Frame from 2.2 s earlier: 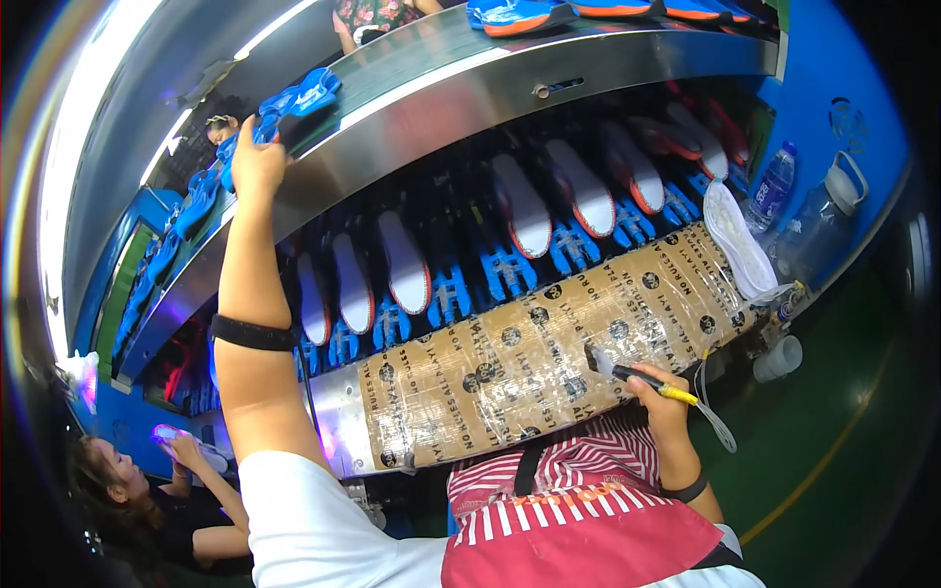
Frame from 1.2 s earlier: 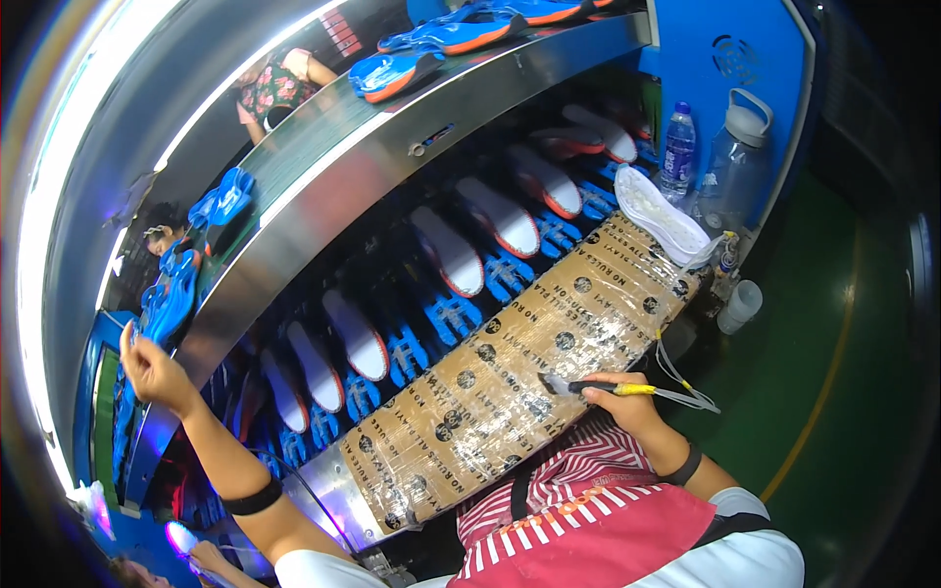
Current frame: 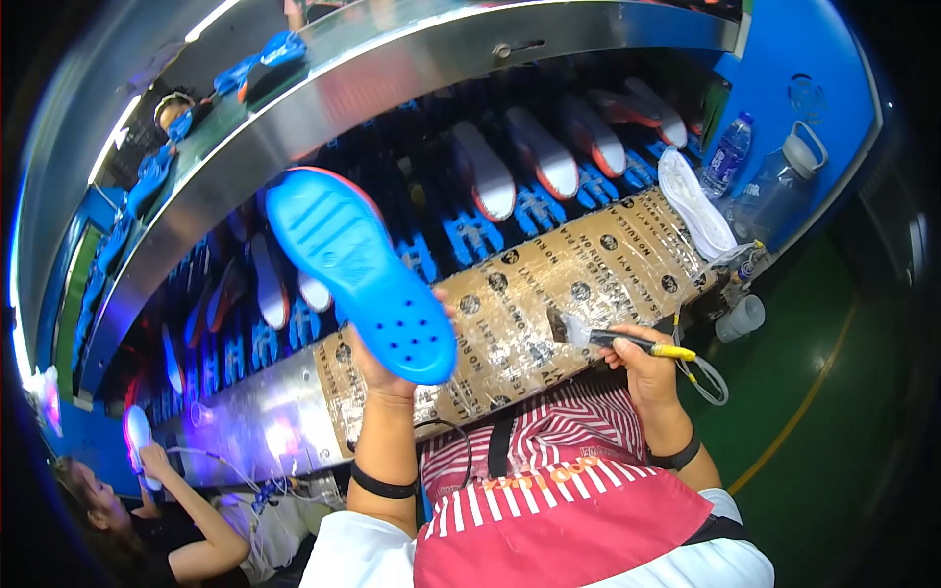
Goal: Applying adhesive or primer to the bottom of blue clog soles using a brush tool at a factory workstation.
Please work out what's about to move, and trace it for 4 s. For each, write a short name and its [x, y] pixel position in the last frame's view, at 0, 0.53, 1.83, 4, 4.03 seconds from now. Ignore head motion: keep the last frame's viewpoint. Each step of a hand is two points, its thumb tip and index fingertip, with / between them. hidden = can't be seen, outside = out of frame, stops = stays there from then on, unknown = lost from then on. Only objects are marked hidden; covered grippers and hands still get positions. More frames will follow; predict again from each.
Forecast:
glue brush with black and yellow handle: [617, 340] [535, 353] [517, 406] [560, 352] [560, 351]
blue sole with orange trim: [357, 273] [498, 330] [441, 286] [444, 373] [445, 374]
left hand: [338, 317]/[406, 278] [480, 372]/[522, 359] [402, 331]/[465, 314] [394, 382]/[460, 367] [397, 384]/[460, 367]
right hand: [618, 342]/[610, 328] [521, 353]/[520, 330] [509, 425]/[495, 407] [553, 365]/[548, 343] [551, 363]/[546, 343]

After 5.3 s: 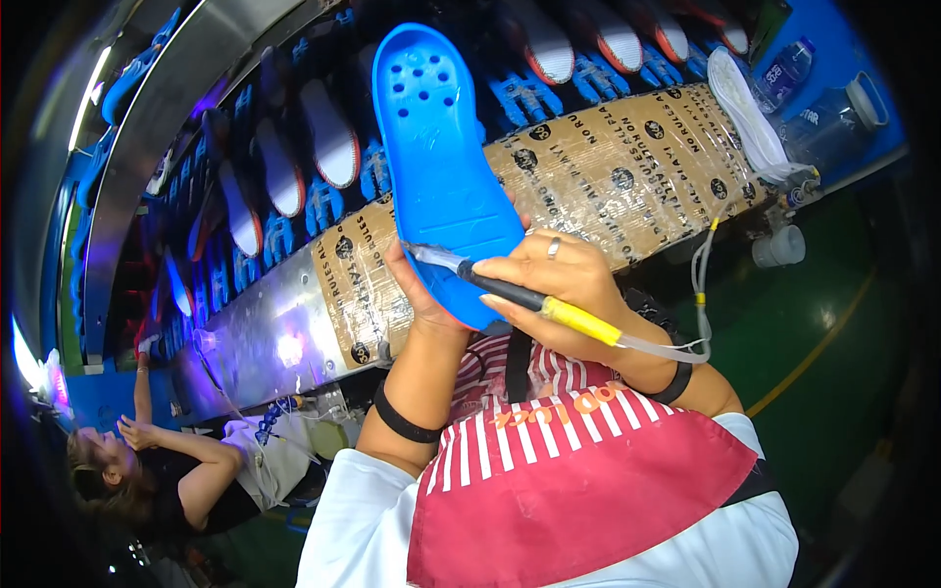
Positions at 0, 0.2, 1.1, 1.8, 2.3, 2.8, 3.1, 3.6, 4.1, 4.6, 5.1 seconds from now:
glue brush with black and yellow handle: [512, 293] [510, 335] [535, 333] [536, 343] [540, 352] [568, 262] [585, 228] [610, 230] [622, 239] [615, 244] [626, 256]
blue sole with orange trim: [441, 176] [426, 169] [428, 179] [517, 250] [488, 252] [507, 257] [490, 248] [432, 230] [168, 6] outside outside
left hand: [386, 239]/[473, 180] [366, 232]/[459, 172] [337, 233]/[435, 167] [462, 206]/[493, 225] [436, 219]/[465, 233] [452, 250]/[489, 238] [432, 245]/[477, 234] [375, 270]/[437, 235] [118, 96]/[188, 33] outside/[133, 30] [157, 20]/[110, 51]
right hand: [491, 310]/[483, 282] [492, 344]/[479, 320] [526, 358]/[504, 337] [532, 353]/[510, 343] [532, 350]/[513, 333] [555, 267]/[550, 255] [565, 244]/[562, 222] [597, 240]/[601, 215] [609, 242]/[607, 223] [605, 250]/[602, 233] [614, 260]/[612, 243]

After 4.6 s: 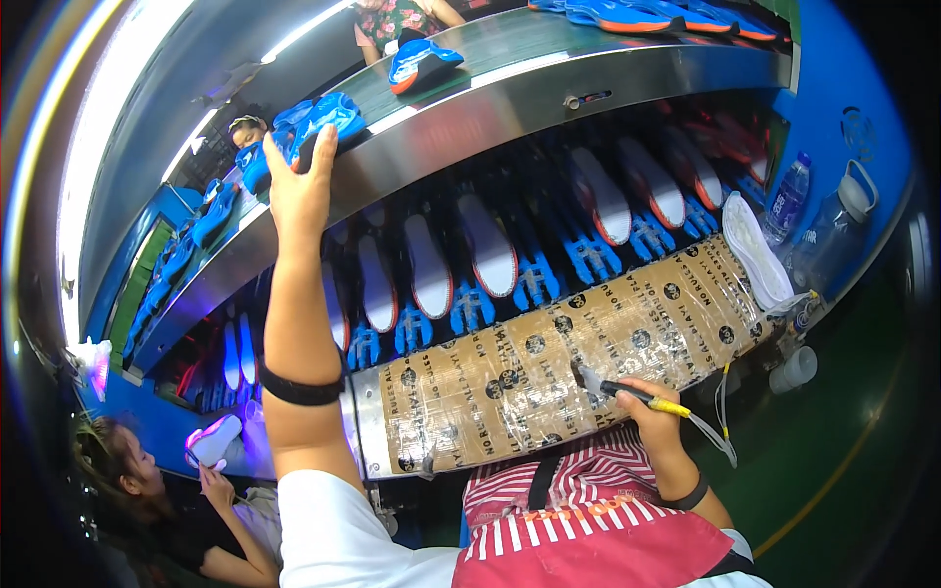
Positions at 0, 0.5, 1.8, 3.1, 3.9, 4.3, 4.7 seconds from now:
glue brush with black and yellow handle: [628, 392] [637, 402] [638, 390] [553, 467] [552, 462] [550, 469] [576, 465]
blue sole with orange trim: hidden [245, 158] [474, 337] [474, 358] [565, 379] [549, 406] [531, 405]
left hand: [333, 131]/[264, 137] [280, 132]/[234, 134] [444, 348]/[509, 331] [461, 378]/[518, 357] [538, 365]/[549, 377] [547, 384]/[545, 393] [522, 378]/[520, 394]
right hand: [619, 398]/[619, 384] [627, 405]/[626, 392] [626, 394]/[620, 377] [540, 476]/[531, 457] [548, 470]/[536, 457] [552, 474]/[536, 463] [564, 469]/[551, 456]

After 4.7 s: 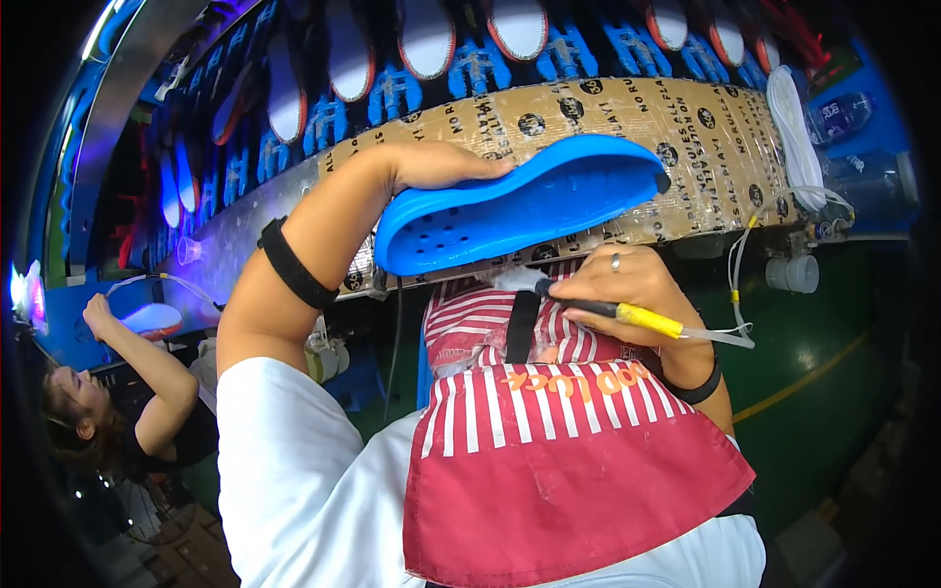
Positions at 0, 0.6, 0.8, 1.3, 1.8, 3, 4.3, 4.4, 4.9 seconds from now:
glue brush with black and yellow handle: [588, 304] [622, 254] [628, 242] [645, 169] [569, 214] [572, 263] [572, 292] [558, 311] [577, 304]
blue sole with orange trim: [522, 206] [423, 150] [459, 178] [525, 170] [516, 153] [458, 101] [593, 195] [579, 210] [540, 211]
left hand: [517, 165]/[505, 190] [330, 149]/[404, 100] [379, 192]/[459, 171] [455, 197]/[550, 194] [451, 199]/[515, 170] [397, 155]/[494, 115] [500, 136]/[538, 152] [515, 141]/[544, 167] [493, 148]/[511, 180]
right hand: [568, 306]/[557, 286] [603, 270]/[604, 238] [614, 254]/[615, 223] [623, 167]/[631, 138] [541, 213]/[548, 182] [545, 283]/[539, 245] [554, 309]/[546, 285] [552, 317]/[539, 301] [569, 309]/[550, 293]

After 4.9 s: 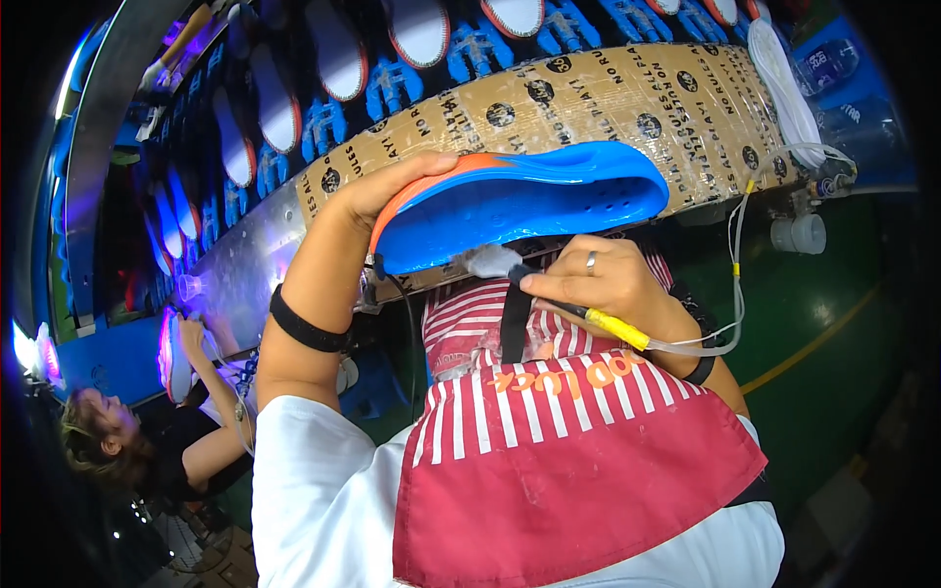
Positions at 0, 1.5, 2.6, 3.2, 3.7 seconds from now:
glue brush with black and yellow handle: [559, 298] [627, 211] [655, 207] [641, 216] [650, 231]
blue sole with orange trim: [518, 203] [470, 181] hidden hidden hidden
left hand: [453, 150]/[482, 176] [342, 202]/[400, 168] unknown
right hand: [552, 303]/[528, 291] [608, 222]/[612, 190] [646, 216]/[645, 192] [628, 222]/[625, 198] [642, 239]/[639, 217]

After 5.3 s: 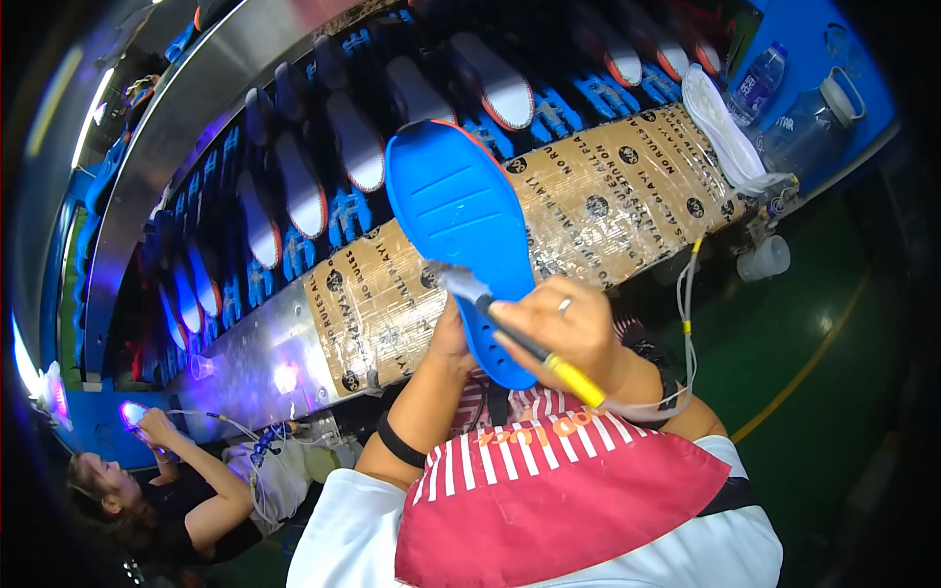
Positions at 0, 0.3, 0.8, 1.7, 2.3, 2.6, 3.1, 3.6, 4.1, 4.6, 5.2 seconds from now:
glue brush with black and yellow handle: [518, 335] [509, 348] [522, 385] [511, 372] [533, 339] [556, 322] [563, 298] [501, 272] [475, 329] [494, 368] [518, 333]
blue sole with orange trim: [468, 247] [423, 240] [397, 217] [509, 291] [482, 279] [363, 202] [424, 296] [477, 270] [459, 244] [414, 234] [406, 226]
left hand: [452, 284]/[502, 263] [411, 274]/[488, 248] [380, 261]/[457, 231] [498, 271]/[494, 283] [448, 259]/[458, 285] [363, 239]/[401, 222] [374, 319]/[440, 292] [418, 308]/[474, 274] [401, 303]/[458, 262] [372, 289]/[451, 237] [345, 285]/[426, 218]
right hand: [511, 334]/[504, 309] [500, 352]/[494, 329] [511, 400]/[496, 380] [512, 376]/[494, 363] [529, 351]/[515, 333] [544, 338]/[535, 315] [555, 311]/[548, 287] [495, 273]/[490, 248] [474, 329]/[468, 300] [480, 376]/[467, 354] [506, 351]/[493, 322]

